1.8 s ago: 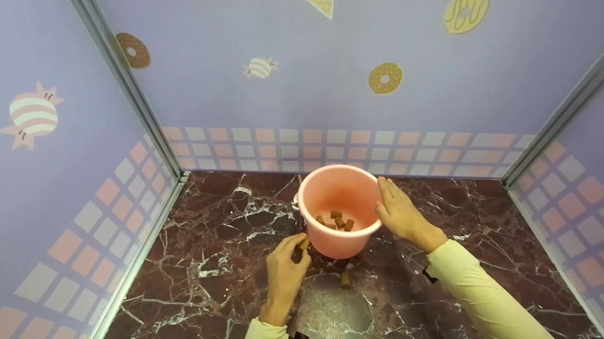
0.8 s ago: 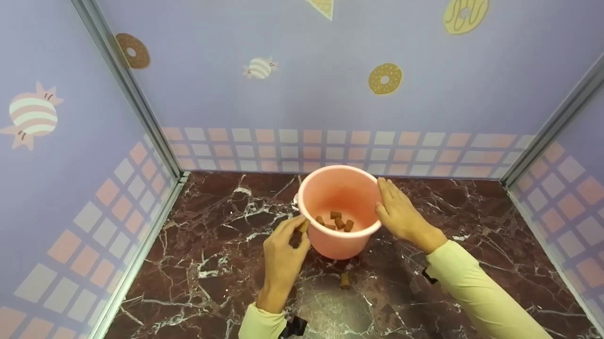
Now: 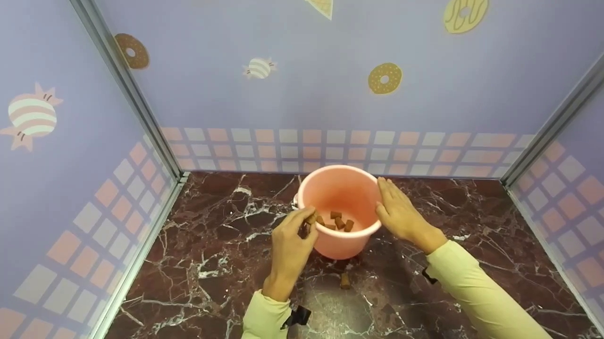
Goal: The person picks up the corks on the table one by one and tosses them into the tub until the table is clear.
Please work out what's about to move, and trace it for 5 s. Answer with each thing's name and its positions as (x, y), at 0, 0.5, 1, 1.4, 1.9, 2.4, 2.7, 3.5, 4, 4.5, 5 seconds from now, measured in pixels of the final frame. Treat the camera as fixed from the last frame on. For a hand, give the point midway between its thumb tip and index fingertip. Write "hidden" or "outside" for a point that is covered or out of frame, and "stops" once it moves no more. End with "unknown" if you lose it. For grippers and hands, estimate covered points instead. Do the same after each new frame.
left hand: (311, 212) (313, 210) (316, 207) (317, 206) (318, 206) (318, 206) (318, 207) (318, 214) (316, 220) (313, 228) (312, 238)

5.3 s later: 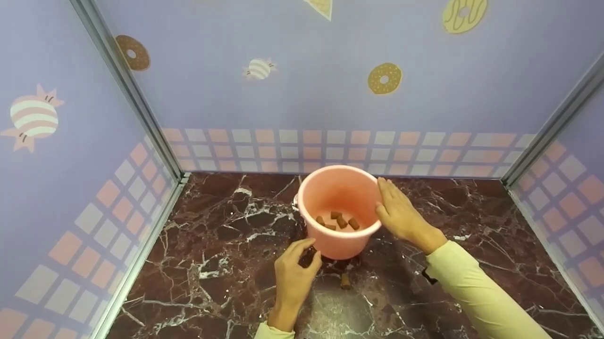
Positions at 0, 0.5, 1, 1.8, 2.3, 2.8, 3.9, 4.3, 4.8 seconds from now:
left hand: (314, 242) (319, 250) (324, 253) (333, 259) (337, 263) (337, 268) (340, 274) stops

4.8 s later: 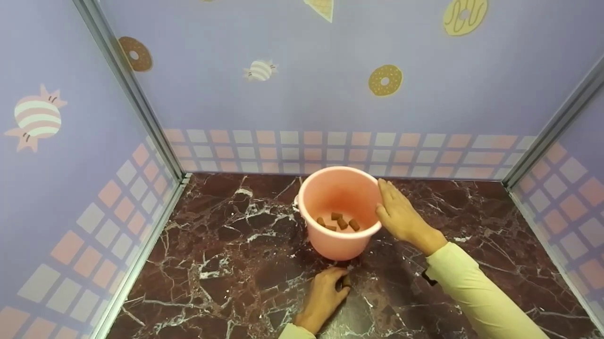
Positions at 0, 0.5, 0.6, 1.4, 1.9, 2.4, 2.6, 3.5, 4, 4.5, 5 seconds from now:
brown cork: (345, 282) (345, 281) (345, 281) (339, 271) (337, 267) (335, 263) (333, 260) (330, 250) (331, 245) (331, 233) (332, 222)
left hand: (344, 275) (344, 275) (343, 275) (337, 267) (336, 263) (332, 257) (330, 255) (328, 246) (328, 240) (329, 229) (331, 218)

